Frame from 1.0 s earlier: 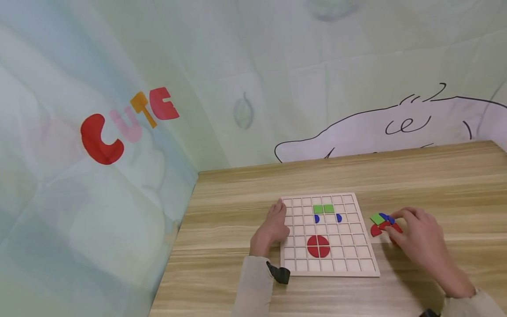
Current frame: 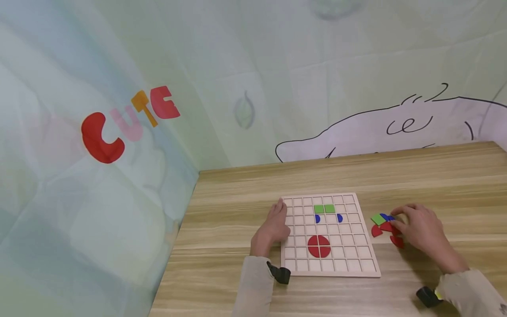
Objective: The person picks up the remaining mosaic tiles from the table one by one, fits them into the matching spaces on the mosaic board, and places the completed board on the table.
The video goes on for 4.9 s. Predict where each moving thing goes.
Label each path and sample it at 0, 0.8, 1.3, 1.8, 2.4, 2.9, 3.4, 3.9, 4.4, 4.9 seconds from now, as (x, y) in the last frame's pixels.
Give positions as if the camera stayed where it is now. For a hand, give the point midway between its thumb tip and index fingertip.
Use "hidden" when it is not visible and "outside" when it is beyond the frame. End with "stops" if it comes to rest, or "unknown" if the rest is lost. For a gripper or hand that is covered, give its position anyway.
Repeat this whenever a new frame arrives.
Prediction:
blue semicircle tile: (390, 218) (390, 219) (389, 218) (391, 217) (392, 215) (382, 212) (371, 212) (356, 215) (344, 217) (332, 222)
right hand: (379, 218) (379, 218) (376, 217) (377, 218) (377, 215) (368, 214) (357, 213) (342, 216) (330, 218) (319, 223)

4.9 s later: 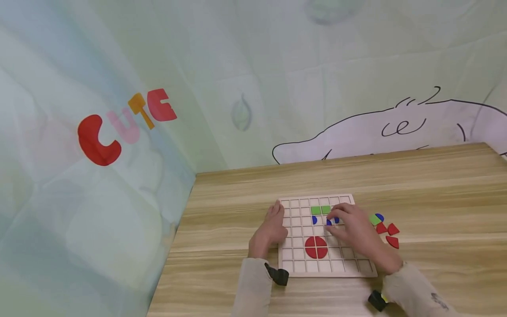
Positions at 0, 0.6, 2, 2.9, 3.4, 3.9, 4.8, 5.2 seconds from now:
blue semicircle tile: (329, 223) (321, 228) (316, 227) stops
right hand: (316, 224) (307, 230) (304, 229) (307, 229) (314, 228) (337, 226) (358, 230) (361, 232)

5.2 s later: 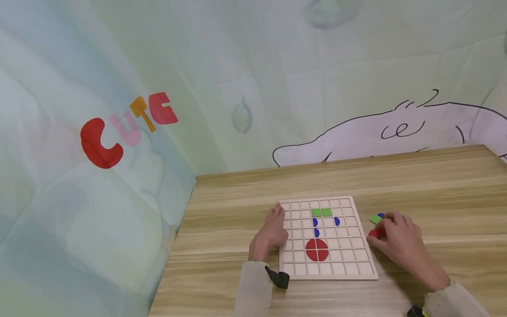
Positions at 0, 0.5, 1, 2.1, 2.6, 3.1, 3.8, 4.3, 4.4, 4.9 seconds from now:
red quarter-circle tile: (373, 234) (373, 233) (364, 229) (336, 239) (334, 242) stops
right hand: (362, 234) (360, 232) (352, 228) (324, 240) (321, 242) (323, 243) (325, 243) (340, 236) (346, 233) (369, 231)

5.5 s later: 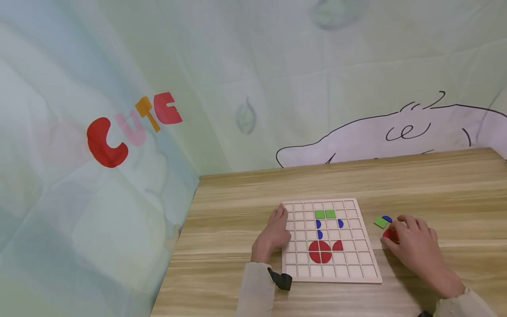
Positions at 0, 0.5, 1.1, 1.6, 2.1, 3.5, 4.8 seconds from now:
red quarter-circle tile: (388, 234) (386, 235) (354, 244) (340, 256) stops
right hand: (375, 230) (373, 233) (340, 244) (327, 256) (326, 256) (327, 253) (339, 246)

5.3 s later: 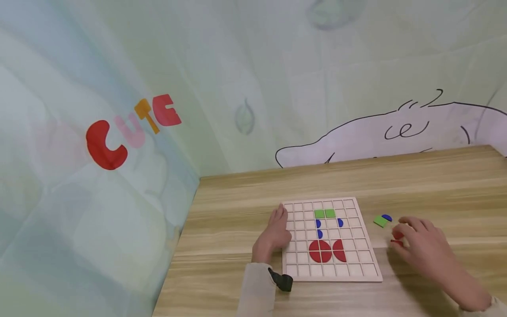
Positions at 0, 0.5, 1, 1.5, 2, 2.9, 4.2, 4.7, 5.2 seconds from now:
red quarter-circle tile: (396, 242) (397, 244) (396, 243) (388, 238) (369, 240) (354, 256) stops
right hand: (379, 240) (386, 247) (386, 246) (379, 240) (358, 241) (341, 256) (359, 237) (385, 233) (385, 234)

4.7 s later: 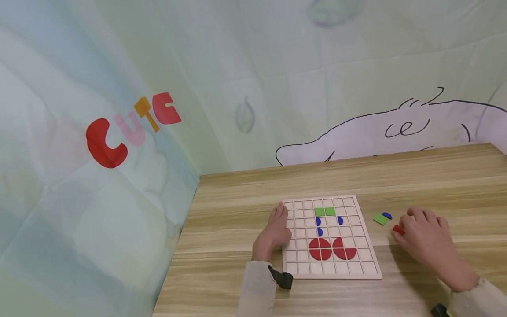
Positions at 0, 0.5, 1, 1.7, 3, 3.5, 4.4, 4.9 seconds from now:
red quarter-circle tile: (398, 229) (397, 228) (396, 228) (394, 227) (350, 234) (350, 239) (349, 241) (348, 243)
right hand: (385, 231) (385, 232) (385, 231) (384, 226) (341, 232) (340, 235) (340, 239) (338, 240)

